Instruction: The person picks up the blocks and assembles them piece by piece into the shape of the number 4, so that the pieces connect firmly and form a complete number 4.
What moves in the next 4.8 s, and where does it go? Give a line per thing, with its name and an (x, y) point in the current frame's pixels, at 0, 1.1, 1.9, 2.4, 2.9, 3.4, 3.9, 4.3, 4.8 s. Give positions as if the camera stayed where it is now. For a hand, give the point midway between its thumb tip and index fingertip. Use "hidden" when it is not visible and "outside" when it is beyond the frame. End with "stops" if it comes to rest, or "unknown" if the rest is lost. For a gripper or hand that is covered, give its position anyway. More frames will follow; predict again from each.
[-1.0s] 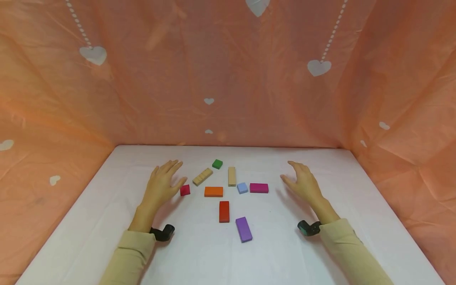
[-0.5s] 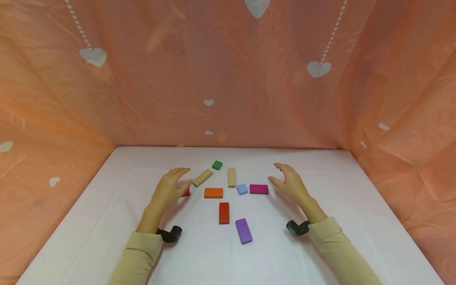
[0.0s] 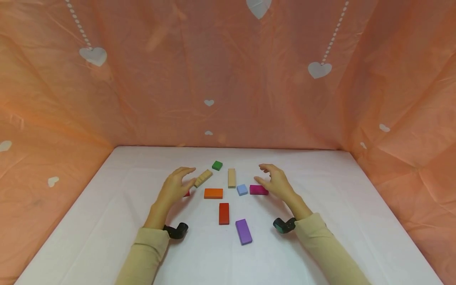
right hand: (254, 173) (231, 169) (224, 163) (221, 164) (217, 167) stops

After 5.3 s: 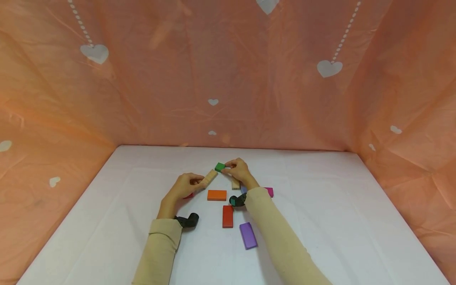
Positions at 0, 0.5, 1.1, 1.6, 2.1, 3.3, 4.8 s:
left hand: (202, 183) (205, 183) (208, 184) (209, 184) (203, 181) (191, 184) (181, 194)
right hand: (221, 169) (220, 168) (220, 168) (220, 168) (223, 162) (224, 179) (221, 195)

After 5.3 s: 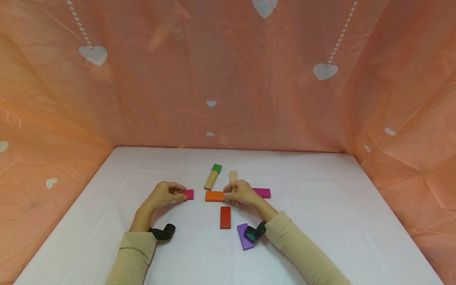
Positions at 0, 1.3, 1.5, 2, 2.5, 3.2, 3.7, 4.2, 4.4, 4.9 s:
small crimson square block: (189, 194) (196, 194) (195, 194) (198, 194) (200, 194) (201, 193) (202, 193) stops
left hand: (182, 195) (189, 194) (189, 194) (192, 193) (194, 192) (195, 192) stops

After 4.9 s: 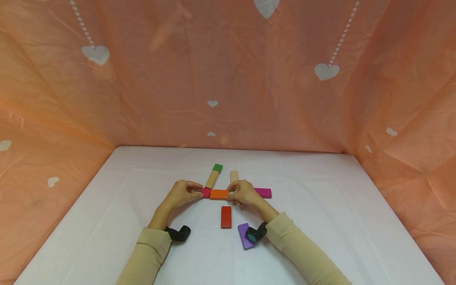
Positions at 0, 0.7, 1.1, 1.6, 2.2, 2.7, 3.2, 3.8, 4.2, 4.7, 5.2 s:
left hand: (199, 192) (200, 192) (200, 193) (200, 192) (207, 192) (212, 194) stops
right hand: (224, 196) (225, 195) (225, 195) (225, 194) (233, 193) (241, 193) (244, 192) (244, 193) stops

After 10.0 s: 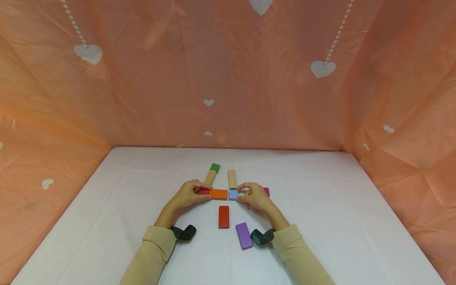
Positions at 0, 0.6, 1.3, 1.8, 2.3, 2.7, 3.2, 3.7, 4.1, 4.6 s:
right hand: (234, 196) (233, 195) (232, 195) (234, 193) (239, 191) (244, 190) (247, 191) (252, 189) (258, 188) (261, 190)

